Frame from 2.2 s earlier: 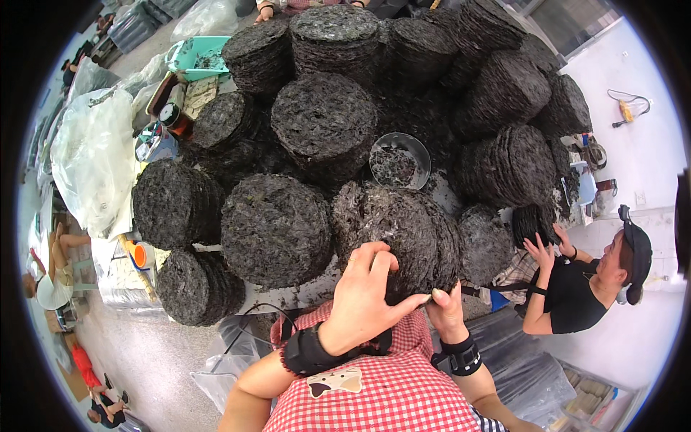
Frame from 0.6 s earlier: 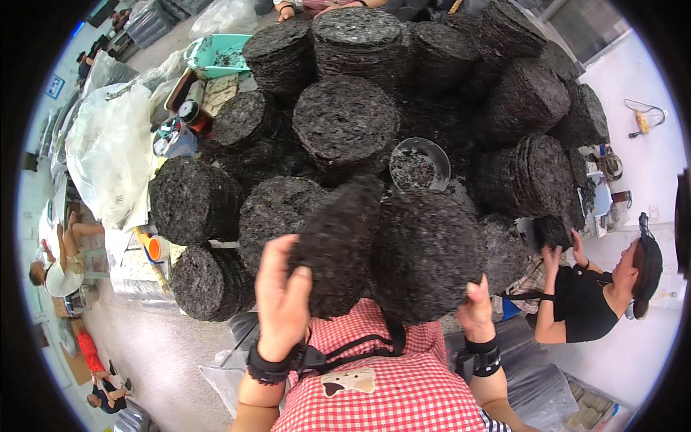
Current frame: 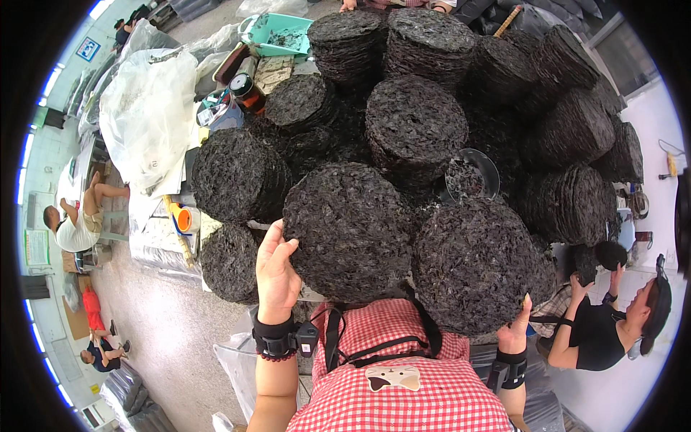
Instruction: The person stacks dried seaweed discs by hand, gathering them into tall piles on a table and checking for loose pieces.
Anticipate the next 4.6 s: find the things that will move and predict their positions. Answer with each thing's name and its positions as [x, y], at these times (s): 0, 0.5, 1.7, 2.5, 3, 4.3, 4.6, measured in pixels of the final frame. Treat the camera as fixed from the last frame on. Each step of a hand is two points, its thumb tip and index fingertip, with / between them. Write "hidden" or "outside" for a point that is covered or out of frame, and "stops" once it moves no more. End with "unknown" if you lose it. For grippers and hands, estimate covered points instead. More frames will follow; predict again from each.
small bunch of dried seaweed discs: [473, 265] [471, 265] [467, 264] [465, 267] [466, 272] [464, 251] [474, 243]
dried seaweed disc: [348, 232] [347, 228] [357, 203] stops
dried seaweed disc: hidden hidden hidden hidden hidden [381, 207] [470, 238]
left hand: [294, 242]/[289, 215] [288, 235]/[287, 213] [360, 274]/[375, 232] [404, 264]/[410, 257] [419, 267]/[419, 260] [357, 266]/[356, 244] [461, 300]/[468, 286]
right hand: [527, 297]/[507, 281] [527, 294]/[506, 280] [520, 297]/[498, 279] [483, 318]/[505, 293] [519, 307]/[495, 289] [506, 290]/[493, 264] [504, 293]/[500, 264]

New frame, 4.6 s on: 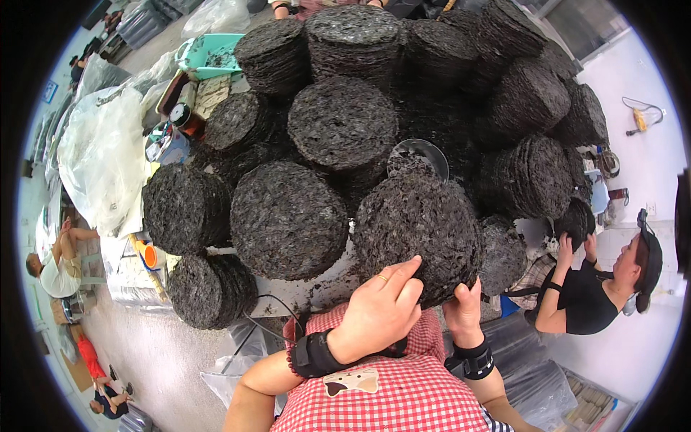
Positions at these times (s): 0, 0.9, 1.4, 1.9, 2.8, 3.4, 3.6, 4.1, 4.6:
small bunch of dried seaweed discs: [418, 240] [415, 247] [415, 247] [415, 246] [421, 246] [421, 244] [418, 244] [427, 267] [416, 245]
dried seaweed disc: [416, 234] [288, 215] [286, 219] [286, 219] hidden hidden hidden hidden hidden
dried seaweed disc: hidden hidden hidden hidden hidden hidden hidden [408, 220] [276, 209]
left hand: [410, 301]/[413, 287] [240, 241]/[241, 229] [245, 239]/[226, 227] [428, 317]/[413, 285] [228, 248]/[230, 250] [364, 289]/[353, 277] [428, 318]/[420, 289] [373, 286]/[372, 267] [218, 243]/[215, 228]
right hand: [459, 286]/[455, 255] [463, 284]/[453, 258] [470, 280]/[451, 259] [464, 288]/[454, 258] [478, 284]/[452, 258] [478, 284]/[453, 255] [472, 292]/[452, 256] [463, 285]/[450, 253] [466, 286]/[451, 254]

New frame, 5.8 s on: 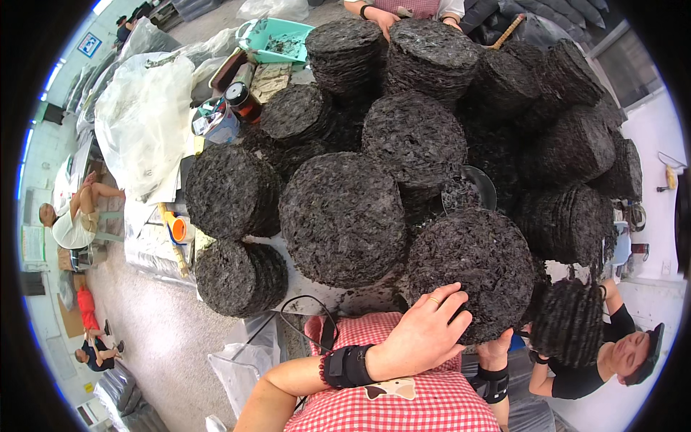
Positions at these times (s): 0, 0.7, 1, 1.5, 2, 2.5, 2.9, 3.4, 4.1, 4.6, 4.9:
dried seaweed disc: hidden hidden [454, 228] [333, 219] [343, 212] [343, 212] [343, 212] hidden hidden hidden hidden
dried seaweed disc: hidden hidden hidden hidden hidden hidden [367, 211] [342, 215] [342, 215] hidden hidden
left hand: [460, 349]/[465, 316] [464, 334]/[464, 309] [394, 290]/[396, 271] [286, 247]/[275, 258] [368, 287]/[361, 282] [465, 337]/[468, 314] [323, 256]/[323, 246] [310, 254]/[299, 250] [452, 333]/[455, 313] [286, 246]/[287, 231] [285, 248]/[275, 248]
right hand: [508, 333]/[492, 295] [502, 330]/[493, 289] [512, 317]/[495, 284] [511, 320]/[491, 287] [508, 325]/[487, 289] [500, 330]/[487, 291] [510, 320]/[489, 284] [507, 322]/[485, 287] [500, 324]/[489, 288] [513, 316]/[492, 284] unknown

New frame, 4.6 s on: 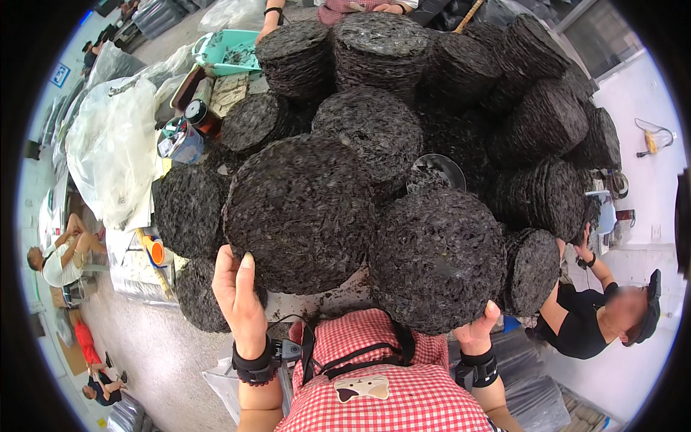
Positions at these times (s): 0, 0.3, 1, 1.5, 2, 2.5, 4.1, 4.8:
small bunch of dried seaweed discs: [437, 260] [437, 261] [437, 262] [438, 263] [441, 266] [450, 274] [460, 304] [457, 303]
tall pile of dried seaweed discs: [297, 227] [297, 227] [297, 227] [299, 232] [288, 217] [282, 203] stops
dried seaweed disc: [299, 214] [298, 223] [296, 222] [297, 229] [283, 212] [277, 192] stops
left hand: [246, 259]/[246, 244] [249, 261]/[240, 261] [301, 277]/[296, 273] [330, 294]/[326, 253] [286, 274]/[300, 239] [348, 303]/[353, 287] [333, 253]/[320, 233] [360, 244]/[361, 234]

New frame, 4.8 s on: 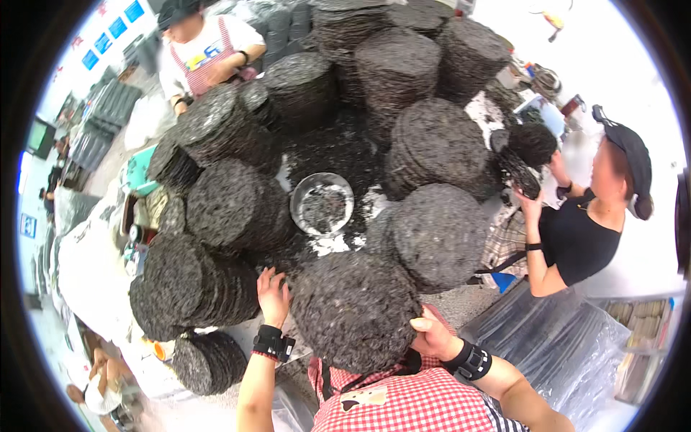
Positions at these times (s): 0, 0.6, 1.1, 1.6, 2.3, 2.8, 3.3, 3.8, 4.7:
small bunch of dried seaweed discs: [355, 311] [323, 315] [352, 335] [354, 345] [359, 340] [367, 337] [366, 338] [372, 345] [374, 343]
dried seaweed disc: hidden hidden [207, 327] [289, 373] hidden hidden hidden hidden hidden
left hand: [280, 292]/[276, 283] [330, 363]/[313, 346] [201, 334]/[194, 313] [265, 345]/[272, 326] [349, 337]/[347, 332] [332, 297]/[333, 295] [356, 329]/[355, 325] [344, 301]/[346, 302] [319, 250]/[319, 240]
right hand: [404, 326]/[385, 303] [360, 342]/[356, 315] [408, 365]/[389, 336] [395, 370]/[385, 346] [371, 373]/[396, 337] [385, 364]/[403, 335] [369, 365]/[394, 337] [384, 374]/[401, 352] [401, 377]/[408, 355]

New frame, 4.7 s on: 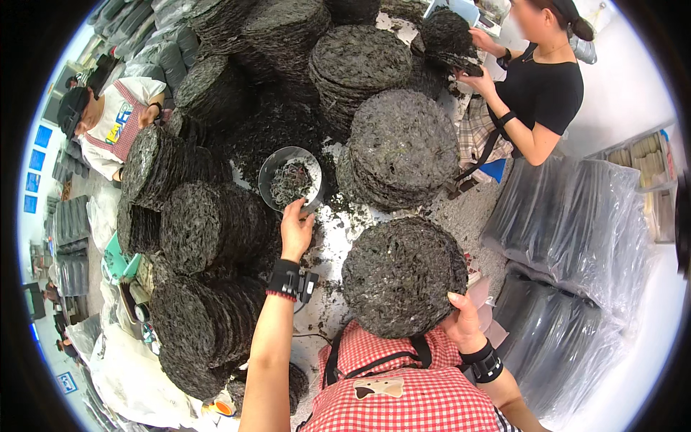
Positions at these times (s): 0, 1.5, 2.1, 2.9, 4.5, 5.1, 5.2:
small bunch of dried seaweed discs: [404, 276] [405, 285] [404, 285] [396, 300] [404, 274] [427, 269] [429, 272]
left hand: [309, 213]/[304, 205] [427, 342]/[414, 321] [419, 341]/[400, 313] [370, 268]/[369, 263] [427, 321]/[404, 296] [274, 291]/[250, 266] [274, 292]/[251, 267]
right hand: [448, 298]/[444, 274] [445, 336]/[432, 285] [426, 327]/[431, 276] [422, 350]/[424, 287] [437, 305]/[432, 274] [479, 293]/[454, 269] [482, 296]/[456, 269]

